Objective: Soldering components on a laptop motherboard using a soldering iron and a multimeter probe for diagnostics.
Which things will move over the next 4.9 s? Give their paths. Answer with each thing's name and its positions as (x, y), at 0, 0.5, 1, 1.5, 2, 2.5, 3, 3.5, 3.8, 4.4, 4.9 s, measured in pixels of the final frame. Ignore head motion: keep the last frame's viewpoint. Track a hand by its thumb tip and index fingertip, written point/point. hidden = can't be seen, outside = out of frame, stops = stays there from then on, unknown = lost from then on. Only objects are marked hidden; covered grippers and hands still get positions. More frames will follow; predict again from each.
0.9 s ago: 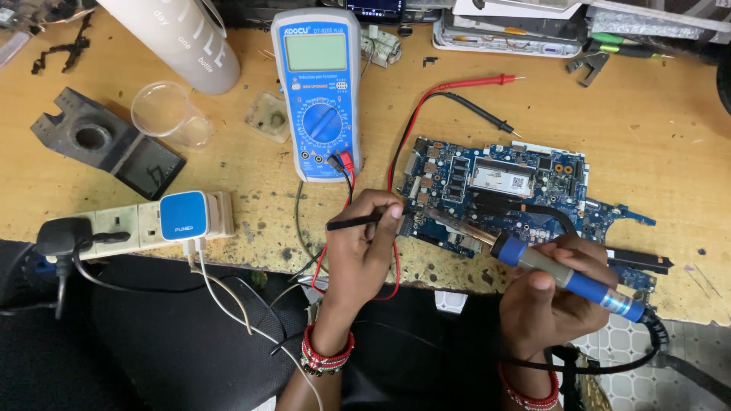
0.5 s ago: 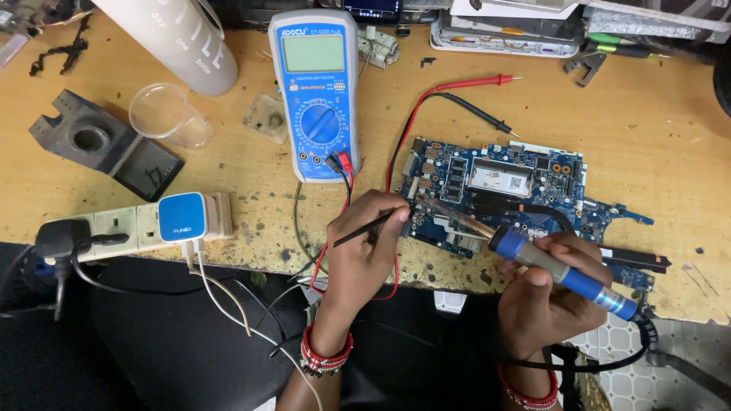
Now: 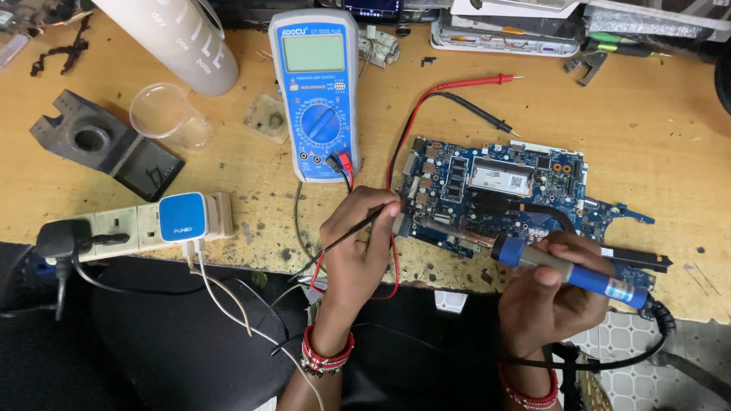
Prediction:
blue soldering iron: (544, 263) (554, 257) (546, 261) (548, 258) (560, 253) (561, 259) (549, 256) (545, 264) (541, 265) stops
left hand: (394, 205)/(400, 206) (406, 215)/(411, 216) (395, 208)/(401, 207) (399, 210)/(406, 215) (400, 211)/(408, 220) stops
right hand: (551, 274)/(558, 257) (561, 269)/(570, 254) (561, 271)/(561, 257) (549, 271)/(573, 259) (561, 271)/(595, 263) (561, 270)/(592, 273) (557, 270)/(576, 266) (555, 274)/(571, 267) (555, 274)/(570, 269) (550, 271)/(562, 268) (551, 271)/(563, 268)

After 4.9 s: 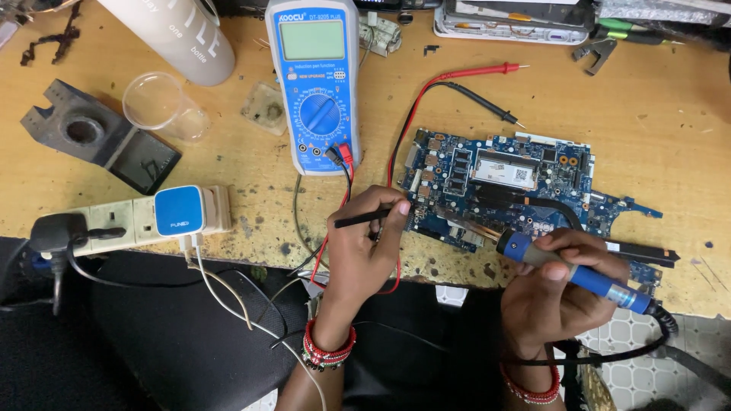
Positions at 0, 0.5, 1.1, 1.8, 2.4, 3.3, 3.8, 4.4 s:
blue soldering iron: (545, 260) (544, 260) (542, 260) (540, 259) (543, 261) (542, 260) (542, 260) (573, 259)
right hand: (560, 266)/(572, 263) (558, 268)/(571, 264) (554, 267)/(568, 261) (554, 267)/(566, 261) (560, 270)/(574, 264) (557, 268)/(570, 264) (557, 268)/(569, 263) (575, 279)/(593, 272)

